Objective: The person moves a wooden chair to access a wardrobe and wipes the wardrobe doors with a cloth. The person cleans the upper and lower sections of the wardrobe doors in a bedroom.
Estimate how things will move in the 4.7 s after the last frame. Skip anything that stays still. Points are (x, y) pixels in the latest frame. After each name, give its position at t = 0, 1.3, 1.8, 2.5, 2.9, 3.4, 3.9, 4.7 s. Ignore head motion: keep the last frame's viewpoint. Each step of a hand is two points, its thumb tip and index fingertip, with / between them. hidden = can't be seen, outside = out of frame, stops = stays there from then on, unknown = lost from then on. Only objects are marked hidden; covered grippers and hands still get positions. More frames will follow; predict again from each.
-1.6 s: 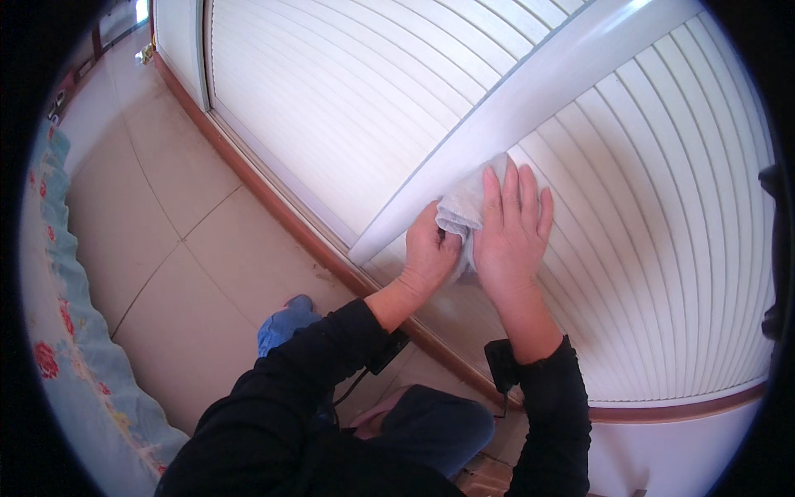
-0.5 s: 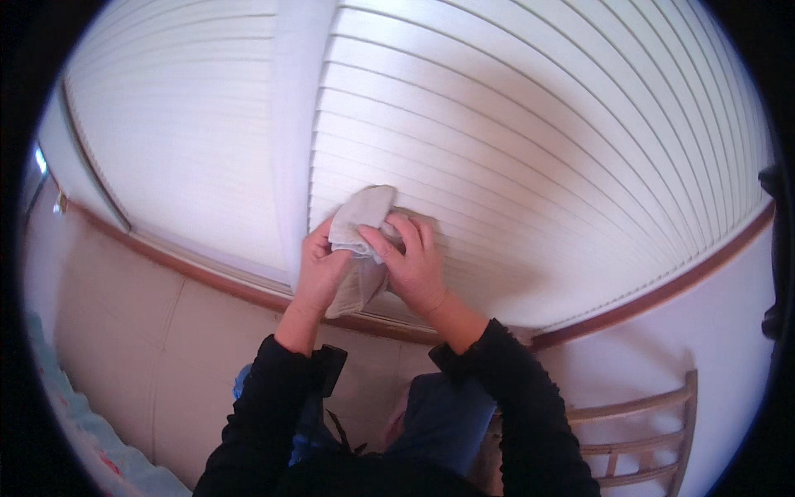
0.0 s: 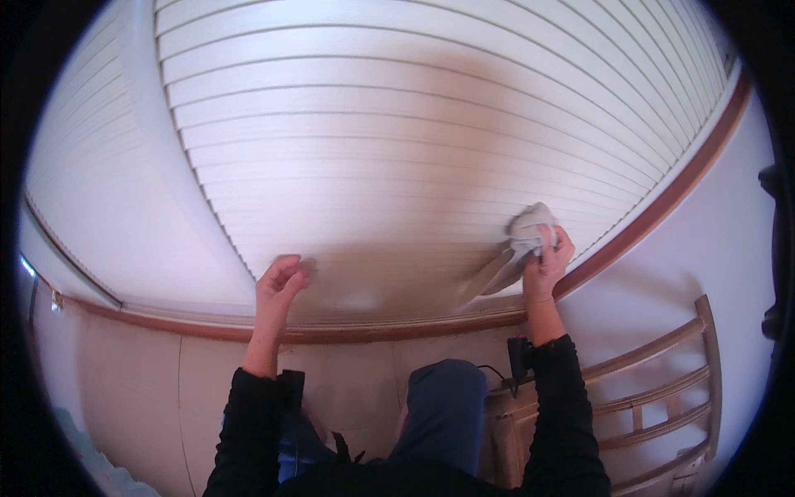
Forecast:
light gray cloth: (522, 242) (601, 226) (532, 287) (371, 310) (349, 273) (493, 296) (372, 317) (319, 292)
left hand: (300, 275)/(299, 259) (310, 290)/(310, 292) (320, 297)/(322, 294) (298, 290)/(295, 283) (288, 277)/(286, 271) (294, 276)/(291, 271) (287, 275)/(286, 271) (259, 267)/(262, 265)
right hand: (541, 250)/(539, 226) (605, 220)/(626, 221) (555, 266)/(554, 271) (403, 285)/(389, 284) (382, 247)/(369, 244) (507, 290)/(506, 276) (380, 308)/(376, 304) (346, 254)/(335, 254)

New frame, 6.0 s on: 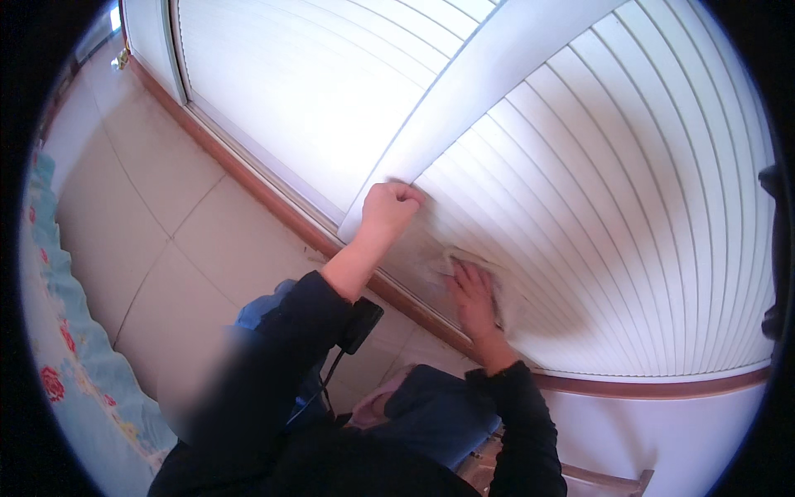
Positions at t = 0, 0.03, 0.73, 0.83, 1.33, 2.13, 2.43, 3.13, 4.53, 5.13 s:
light gray cloth: (477, 271) (482, 273) (549, 152) (482, 156) (442, 230) (453, 161) (407, 218) (418, 281) (479, 312) (641, 343)
left hand: (412, 202)/(417, 200) (412, 202)/(417, 200) (402, 198)/(404, 192) (401, 192)/(403, 186) (414, 216)/(417, 206) (389, 189)/(393, 181) (381, 199)/(379, 190) (378, 174)/(377, 162) (380, 173)/(380, 162) (360, 172)/(359, 165)
right hand: (455, 289)/(444, 271) (466, 294)/(455, 275) (610, 132)/(650, 103) (538, 144)/(559, 105) (466, 249)/(460, 233) (447, 171)/(449, 154) (396, 240)/(393, 220) (411, 295)/(403, 282) (465, 326)/(461, 321) (664, 347)/(683, 333)

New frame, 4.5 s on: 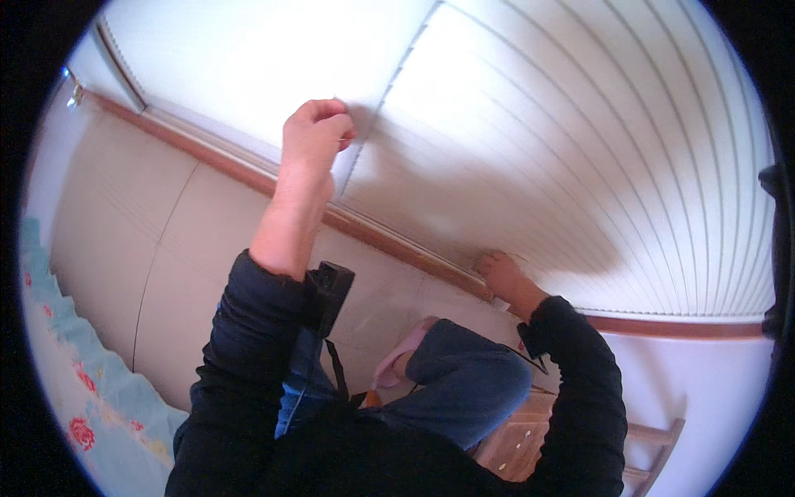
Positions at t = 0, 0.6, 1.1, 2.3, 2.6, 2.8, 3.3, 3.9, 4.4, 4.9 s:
light gray cloth: (499, 263) (681, 300) (622, 317) (393, 214) (441, 228) (492, 256) (429, 245) (363, 212) (316, 180) (279, 196)
small orange stool: (371, 399) hidden hidden hidden hidden hidden hidden (258, 316) (262, 321) (224, 297)
left hand: (347, 122)/(346, 109) (329, 127)/(325, 119) (319, 141)/(316, 135) (327, 144)/(328, 138) (338, 144)/(339, 140) (351, 166)/(353, 162) (351, 357)/(340, 351) (339, 378)/(331, 377) (286, 345)/(281, 344) (289, 328)/(287, 323)
right hand: (485, 281)/(480, 276) (704, 306)/(725, 292) (657, 325)/(658, 313) (369, 220)/(360, 208) (430, 219)/(415, 208) (497, 274)/(482, 251) (456, 297)/(458, 259) (380, 264)/(373, 236) (314, 174)/(310, 166) (274, 172)/(270, 164)

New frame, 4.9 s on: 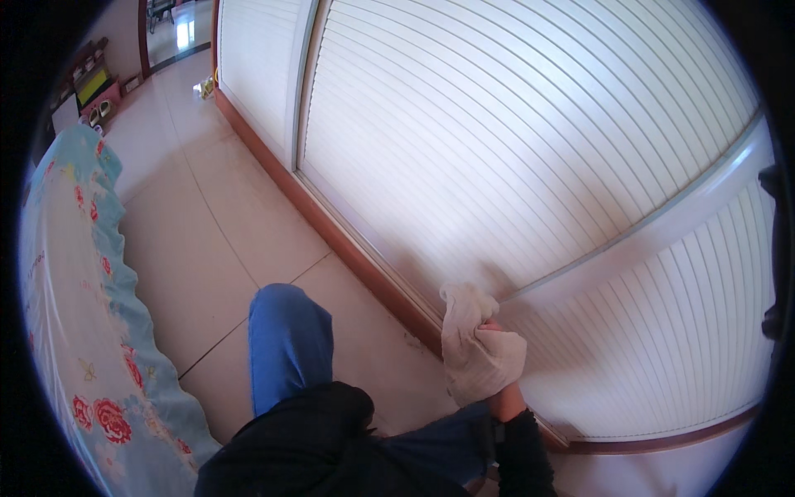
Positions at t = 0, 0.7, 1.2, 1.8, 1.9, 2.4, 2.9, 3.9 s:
light gray cloth: (476, 344) (415, 295) (428, 298) (432, 279) (432, 280) (430, 293) (492, 277) (569, 281)
small orange stool: (356, 414) (320, 384) (332, 367) (309, 360) (305, 350) hidden hidden hidden
left hand: (379, 423)/(371, 419) (403, 409)/(396, 409) (394, 387)/(388, 387) (381, 379)/(376, 382) (377, 377)/(372, 379) (373, 358)/(368, 361) (436, 293)/(431, 298) (433, 107)/(437, 115)
right hand: (478, 329)/(473, 321) (416, 292)/(402, 287) (423, 294)/(417, 278) (426, 273)/(418, 258) (426, 273)/(416, 260) (426, 281)/(421, 269) (483, 270)/(494, 248) (581, 264)/(590, 247)

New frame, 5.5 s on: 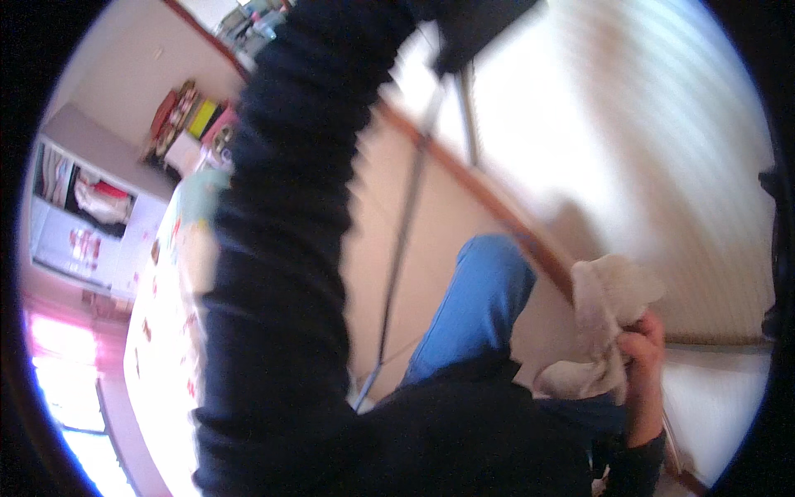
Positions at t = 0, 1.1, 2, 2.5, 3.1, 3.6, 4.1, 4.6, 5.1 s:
light gray cloth: (605, 317) (777, 277) hidden hidden hidden hidden outside hidden hidden

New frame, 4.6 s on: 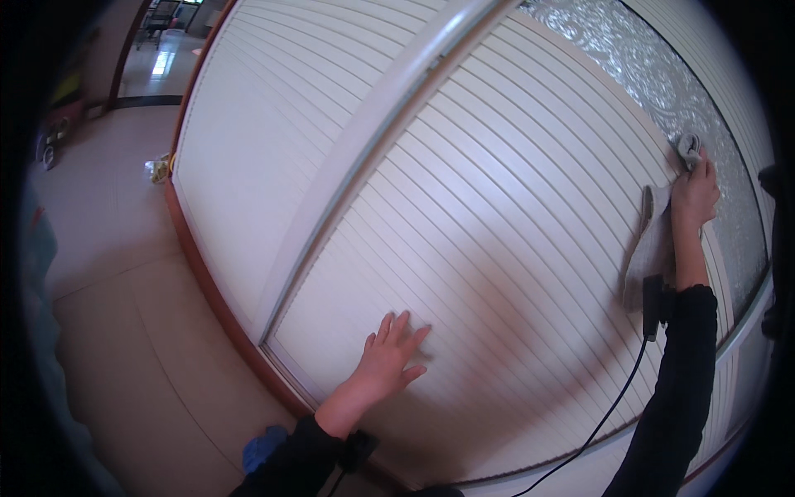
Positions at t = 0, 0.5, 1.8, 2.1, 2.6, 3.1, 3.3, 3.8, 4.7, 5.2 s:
light gray cloth: (658, 224) (499, 96) (470, 140) (577, 228) (648, 298) (506, 115) (493, 120) (655, 301) (628, 302) (659, 353)
left hand: (419, 369)/(427, 327) (373, 355)/(378, 317) (362, 361)/(368, 329) (393, 374)/(400, 343) (383, 387)/(392, 359) (372, 388)/(379, 365) (371, 384)/(378, 369) (369, 383)/(369, 375) (369, 403)/(374, 390) (354, 408)/(357, 395)
right hand: (692, 174)/(700, 147) (499, 47)/(498, 27) (486, 85)/(474, 63) (607, 184)/(600, 153) (672, 276)/(689, 250) (515, 63)/(513, 35) (510, 70)/(501, 42) (686, 266)/(696, 238) (658, 250)/(675, 233) (694, 318)/(706, 301)

